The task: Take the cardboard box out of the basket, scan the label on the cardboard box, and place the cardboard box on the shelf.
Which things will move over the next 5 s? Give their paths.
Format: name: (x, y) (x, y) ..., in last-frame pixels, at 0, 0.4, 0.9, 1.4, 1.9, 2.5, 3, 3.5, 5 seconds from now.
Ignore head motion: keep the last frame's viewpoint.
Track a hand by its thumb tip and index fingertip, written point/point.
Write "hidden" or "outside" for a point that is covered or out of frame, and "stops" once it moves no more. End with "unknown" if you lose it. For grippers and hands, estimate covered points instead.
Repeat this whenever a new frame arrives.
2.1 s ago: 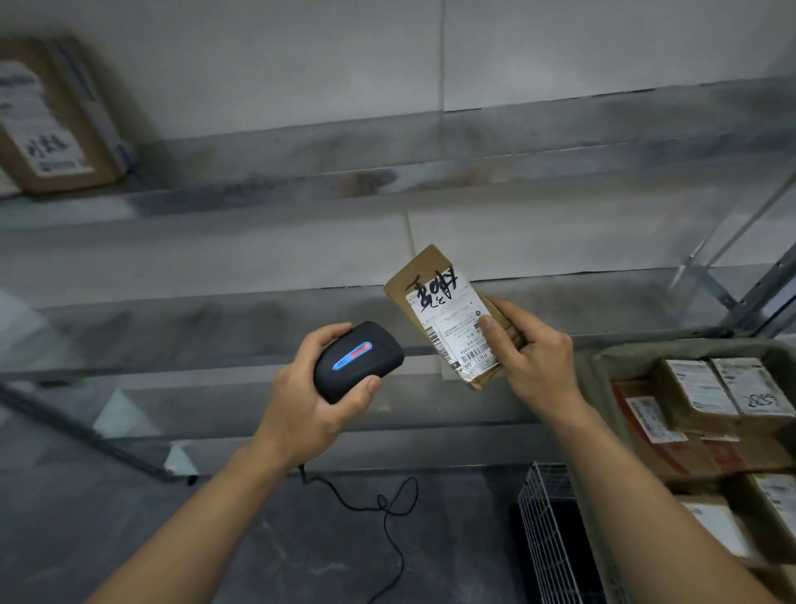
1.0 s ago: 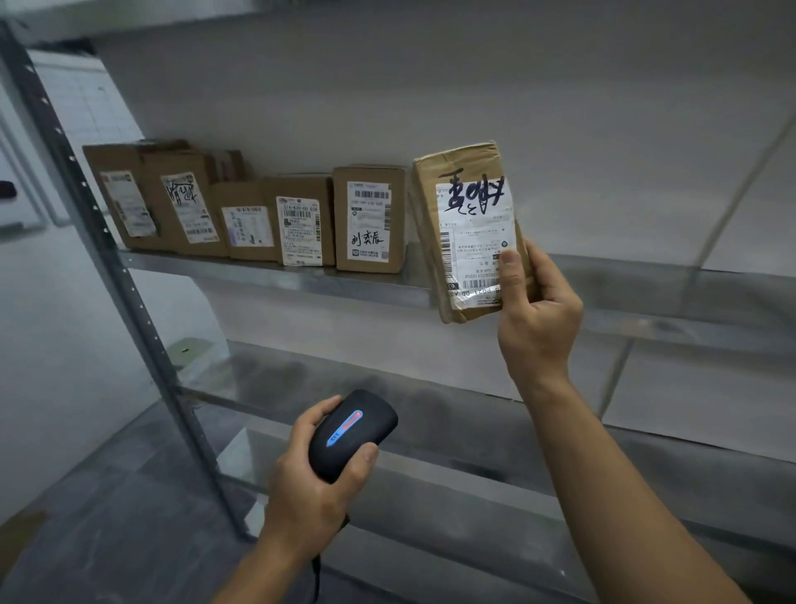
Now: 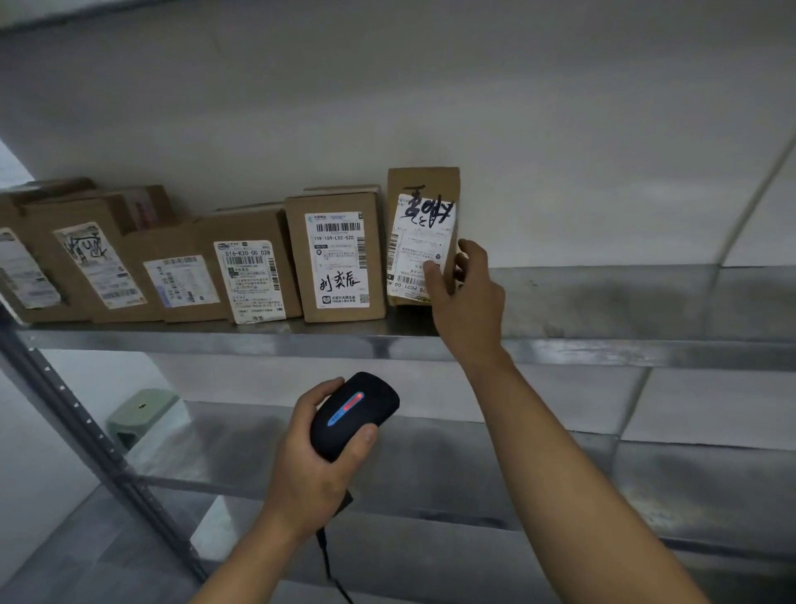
black barcode scanner: (353, 413) (359, 403) (424, 416) (709, 547) outside outside outside outside outside
left hand: (373, 435)/(343, 386) (376, 425)/(353, 377) (438, 441)/(423, 387) (732, 593)/(709, 504) outside outside outside outside outside
right hand: (431, 265)/(455, 244) (427, 285)/(451, 255) (534, 355)/(542, 330) outside outside outside outside outside outside

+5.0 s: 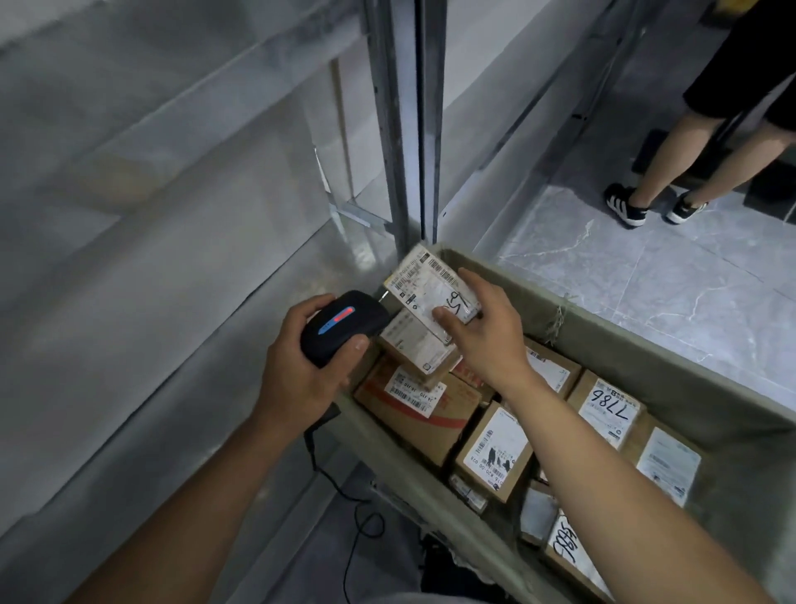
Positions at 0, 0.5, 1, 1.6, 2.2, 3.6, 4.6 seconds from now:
black barcode scanner: (343, 326) (145, 505) outside outside hidden hidden hidden
cardboard box marked 2859: (432, 290) (317, 386) (146, 543) outside hidden hidden hidden
left hand: (360, 340)/(334, 300) (173, 537)/(135, 458) outside outside unknown
right hand: (437, 311)/(461, 269) (338, 412)/(354, 344) (191, 557)/(182, 475) outside unknown

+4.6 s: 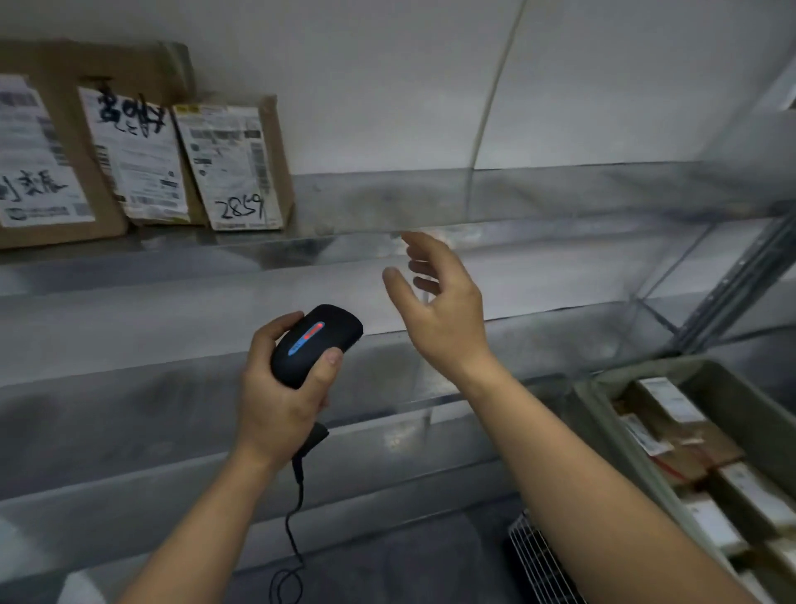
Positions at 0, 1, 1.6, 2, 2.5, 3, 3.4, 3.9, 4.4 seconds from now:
black barcode scanner: (315, 344) (733, 362) (697, 343) (704, 342) (691, 349) (657, 345) (620, 345) (531, 345) (422, 385)
small cardboard box with plain white label: (667, 406) (667, 406) (667, 406) (667, 406) (672, 403) (664, 402) (690, 401) (590, 366) (478, 385)
left hand: (336, 354)/(305, 317) (755, 380)/(729, 340) (713, 353)/(693, 327) (718, 351)/(704, 331) (706, 357)/(684, 339) (673, 353)/(649, 334) (635, 356)/(616, 333) (553, 359)/(523, 328) (442, 405)/(411, 356)
right hand: (391, 272)/(404, 239) outside (761, 418)/(767, 410) (730, 397)/(739, 393) (681, 397)/(693, 395) (676, 407)/(690, 401) (696, 406)/(717, 402) (602, 380)/(612, 353) (497, 399)/(491, 357)

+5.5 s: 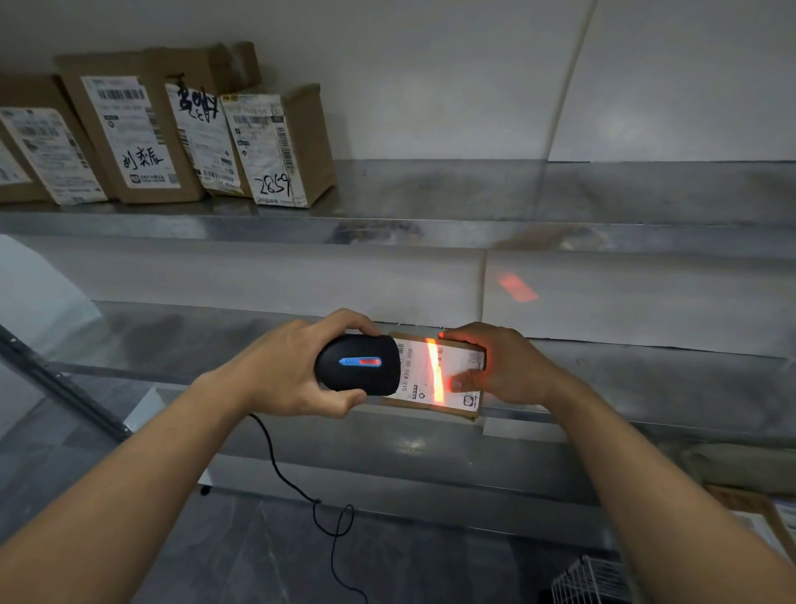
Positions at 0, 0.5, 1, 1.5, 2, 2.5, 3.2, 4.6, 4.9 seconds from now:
black barcode scanner: (358, 365) (372, 361) (390, 364) (396, 373) (322, 290) (253, 255) (242, 263) (531, 349) (708, 409)
small cardboard box with plain white label: (435, 375) (451, 375) (464, 379) (474, 385) (483, 319) (401, 150) (343, 139) (400, 168) hidden
left hand: (359, 397)/(377, 332) (371, 394)/(393, 329) (389, 400)/(415, 330) (392, 410)/(421, 339) (335, 321)/(327, 248) (272, 275)/(243, 218) (263, 283)/(228, 228) (545, 374)/(530, 316) (727, 440)/(708, 370)
right hand: (449, 383)/(439, 336) (465, 384)/(455, 339) (482, 388)/(472, 337) (488, 391)/(476, 344) (495, 341)/(503, 285) (414, 187)/(441, 143) (348, 173)/(382, 147) (639, 339)/(664, 305) outside

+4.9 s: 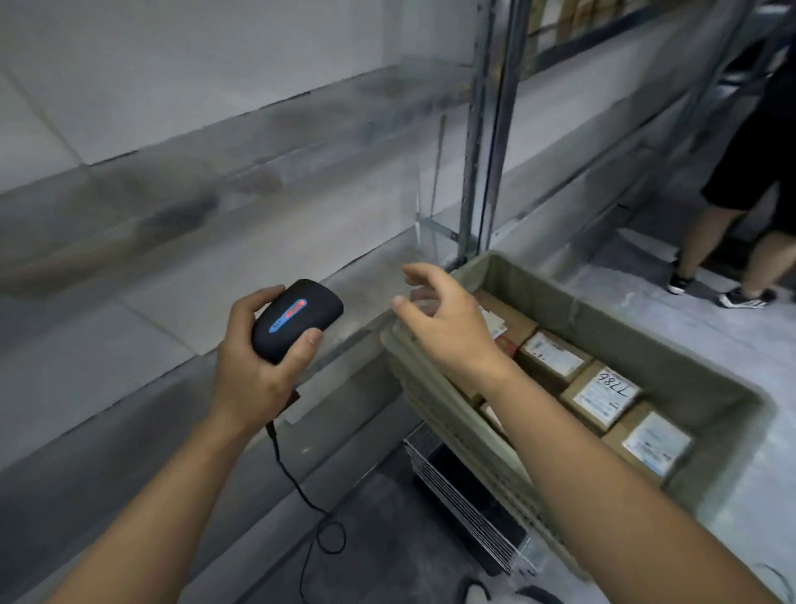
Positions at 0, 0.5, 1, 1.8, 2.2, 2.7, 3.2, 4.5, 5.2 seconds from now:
black barcode scanner: (296, 320) (470, 293) (544, 282) (582, 322) (574, 327) (572, 325) (552, 308) (386, 309) (155, 427)
cardboard box marked 7786: (602, 396) (602, 396) (602, 396) (602, 396) (603, 389) (606, 389) (613, 369) (451, 300) (267, 359)
left hand: (315, 334)/(283, 292) (489, 305)/(461, 266) (553, 295)/(545, 262) (592, 333)/(586, 309) (581, 338)/(576, 315) (581, 336)/(574, 312) (563, 318)/(554, 297) (403, 325)/(380, 288) (192, 445)/(146, 392)
right hand: (397, 296)/(404, 265) (565, 304)/(573, 281) (640, 338)/(662, 330) (598, 393)/(636, 406) (569, 379)/(636, 404) (565, 383)/(640, 401) (573, 378)/(655, 374) (452, 344)/(479, 266) (293, 412)/(275, 306)

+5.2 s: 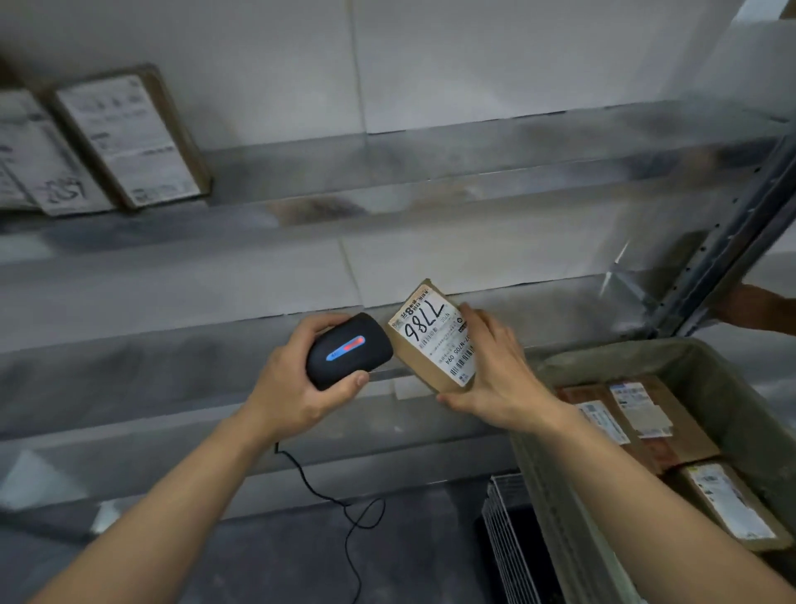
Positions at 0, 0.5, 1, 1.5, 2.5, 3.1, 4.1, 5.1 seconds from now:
black barcode scanner: (348, 351) (208, 374) (132, 389) (115, 385) (15, 324) (55, 275) (119, 241) (348, 307)
cardboard box marked 7786: (433, 339) (306, 352) (244, 354) (230, 353) (165, 282) (159, 105) (194, 101) (200, 125)
left hand: (366, 379)/(352, 321) (222, 411)/(216, 335) (137, 430)/(151, 346) (118, 424)/(137, 340) (44, 361)/(11, 276) (76, 306)/(47, 231) (145, 256)/(104, 209) (356, 329)/(349, 274)
right hand: (436, 396)/(461, 298) (335, 407)/(330, 301) (287, 403)/(266, 294) (276, 400)/(253, 292) (225, 353)/(256, 216) (190, 191)/(288, 80) (186, 177)/(274, 108) (475, 325)/(532, 302)

